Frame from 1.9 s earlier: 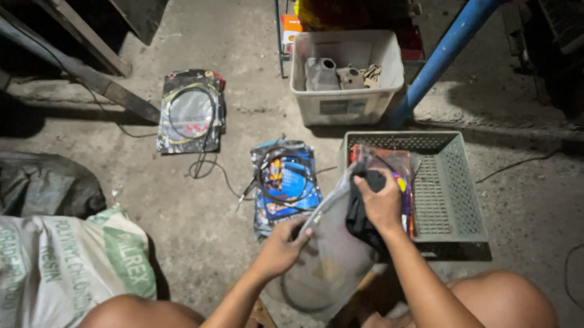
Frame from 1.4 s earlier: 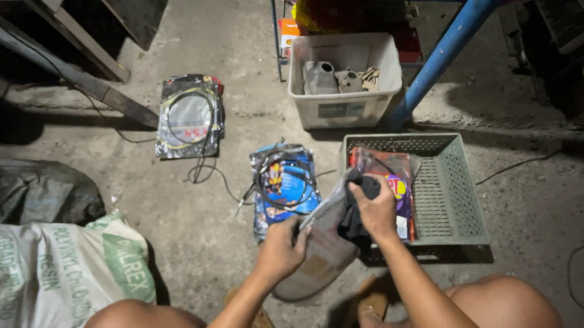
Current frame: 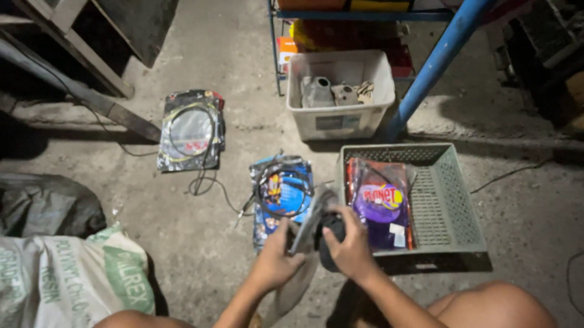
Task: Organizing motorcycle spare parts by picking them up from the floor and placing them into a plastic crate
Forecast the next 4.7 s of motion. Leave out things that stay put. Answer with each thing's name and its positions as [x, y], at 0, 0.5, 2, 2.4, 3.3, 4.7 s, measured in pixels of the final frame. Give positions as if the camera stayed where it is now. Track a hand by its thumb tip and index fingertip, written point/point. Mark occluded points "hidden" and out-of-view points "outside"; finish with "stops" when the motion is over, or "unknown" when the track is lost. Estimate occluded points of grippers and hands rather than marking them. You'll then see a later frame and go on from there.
translucent YSK cable packet: [306, 251] [317, 266] [306, 264] [317, 257] [312, 264] [309, 243]
black wiping cloth: [332, 241] [316, 256] [318, 234] [316, 248] [325, 221] [358, 221]
left hand: [299, 256]/[297, 230] [300, 246]/[300, 221] [308, 256]/[312, 251] [303, 252]/[307, 229] [295, 255]/[304, 229] [284, 250]/[281, 237]
right hand: [328, 232]/[329, 211] [303, 246]/[304, 227] [323, 230]/[319, 219] [311, 240]/[310, 228] [324, 225]/[319, 212] [348, 207]/[364, 183]

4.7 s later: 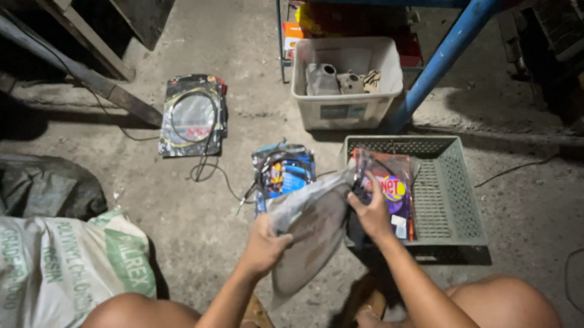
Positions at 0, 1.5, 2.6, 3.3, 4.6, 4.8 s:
translucent YSK cable packet: [310, 232] [318, 273] [307, 248] [309, 238] [316, 223] [314, 227]
black wiping cloth: [360, 211] [316, 238] [323, 209] [343, 193] [387, 196] [387, 196]
left hand: [286, 238]/[283, 225] [310, 261]/[318, 219] [301, 251]/[310, 240] [293, 226]/[294, 204] [259, 199]/[262, 197] [255, 215]/[263, 210]
right hand: [351, 197]/[367, 174] [300, 254]/[304, 222] [321, 223]/[319, 194] [332, 209]/[336, 180] [375, 186]/[381, 175] [371, 187]/[379, 177]

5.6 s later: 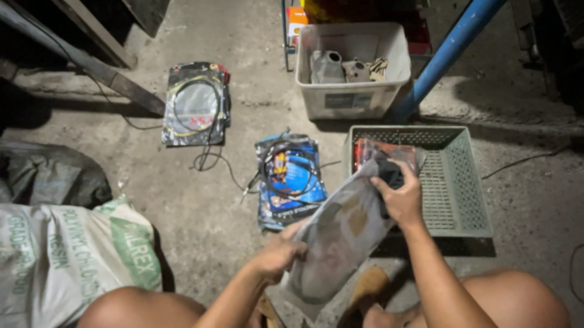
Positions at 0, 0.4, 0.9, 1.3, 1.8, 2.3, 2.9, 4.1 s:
translucent YSK cable packet: [338, 235] [328, 222] [327, 238] [329, 229] [327, 213] [339, 220] [333, 254] [344, 256]
black wiping cloth: [389, 179] [313, 219] [342, 193] [321, 216] [347, 201] [410, 179] [350, 199] [369, 201]
left hand: [301, 252]/[317, 225] [306, 246]/[311, 211] [314, 253]/[321, 218] [298, 256]/[318, 212] [292, 244]/[310, 198] [306, 238]/[322, 199] [341, 196]/[340, 194] [351, 245]/[356, 215]
right hand: [375, 183]/[387, 165] [314, 258]/[298, 229] [334, 236]/[323, 204] [320, 252]/[311, 214] [339, 227]/[339, 220] [405, 177]/[410, 184] [342, 221]/[351, 197] [359, 204]/[375, 210]

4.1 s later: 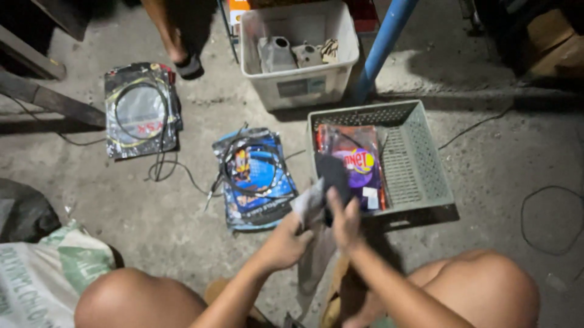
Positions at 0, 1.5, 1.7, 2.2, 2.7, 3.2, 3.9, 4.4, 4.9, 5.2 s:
translucent YSK cable packet: [315, 241] [303, 219] [301, 225] [308, 247] [298, 241] [278, 257] [271, 202] [303, 175] [301, 208] [304, 221]
black wiping cloth: [334, 182] [347, 163] [348, 171] [328, 176] [318, 182] [292, 208] [330, 193] [293, 231] [320, 181] [313, 202]
left hand: [319, 230]/[321, 199] [287, 229]/[295, 216] [283, 233]/[290, 205] [311, 241]/[310, 202] [289, 247]/[301, 202] [285, 240]/[295, 217] [243, 193]/[222, 160] [264, 196]/[282, 188] [303, 212]/[310, 203] [289, 197]/[312, 208]
right hand: [324, 187]/[343, 190] [338, 167]/[353, 164] [351, 169]/[357, 160] [322, 181]/[328, 164] [319, 190]/[317, 182] [292, 241]/[290, 215] [312, 203]/[321, 200] [295, 246]/[293, 221] [325, 201]/[319, 194] [314, 220]/[309, 215]

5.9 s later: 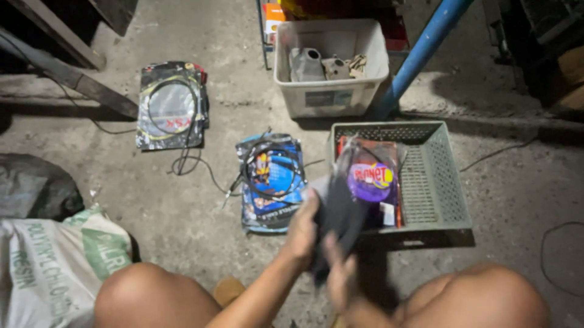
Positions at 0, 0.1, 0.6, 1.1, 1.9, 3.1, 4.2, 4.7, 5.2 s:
translucent YSK cable packet: [328, 214] [329, 211] [347, 229] [318, 253] [291, 251] [355, 214] [288, 227] [321, 216] [318, 214]
black wiping cloth: [339, 223] [338, 224] [375, 184] [343, 192] [302, 234] hidden [360, 207] [387, 193] [350, 210]
left hand: [310, 196]/[327, 198] [310, 202]/[331, 205] [319, 233]/[334, 235] [313, 220]/[325, 203] [285, 240]/[291, 200] [335, 290]/[369, 237] [284, 222]/[287, 212] [260, 204]/[271, 196] [307, 228]/[318, 204]
right hand: [332, 244]/[322, 245] [335, 236]/[327, 230] [383, 192]/[376, 184] [338, 203]/[340, 185] [296, 259]/[305, 221] [351, 243]/[328, 264] [355, 204]/[352, 209] [375, 195]/[379, 196] [338, 228]/[346, 216]

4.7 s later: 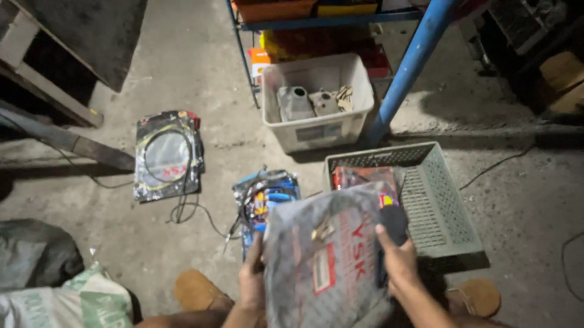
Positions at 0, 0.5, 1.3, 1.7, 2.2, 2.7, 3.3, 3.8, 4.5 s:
translucent YSK cable packet: [325, 260] [321, 261] [320, 266] [313, 240] [304, 231] [317, 236] [329, 308] [324, 301] [307, 283]
black wiping cloth: [392, 230] [356, 251] [374, 225] [377, 232] [371, 248] [400, 223] [382, 227] [346, 231] [321, 254]
left hand: [260, 253]/[271, 241] [309, 283]/[319, 252] [288, 284]/[299, 257] [270, 267]/[275, 262] [264, 268]/[267, 251] [268, 268]/[274, 262] [305, 279]/[318, 264] [323, 298]/[336, 268] [320, 290]/[331, 271]
right hand: [380, 233]/[385, 232] [345, 272]/[352, 256] [359, 236]/[364, 245] [358, 243]/[365, 253] [358, 255]/[364, 262] [397, 221]/[395, 230] [379, 230]/[388, 226] [347, 280]/[344, 248] [323, 288]/[316, 262]

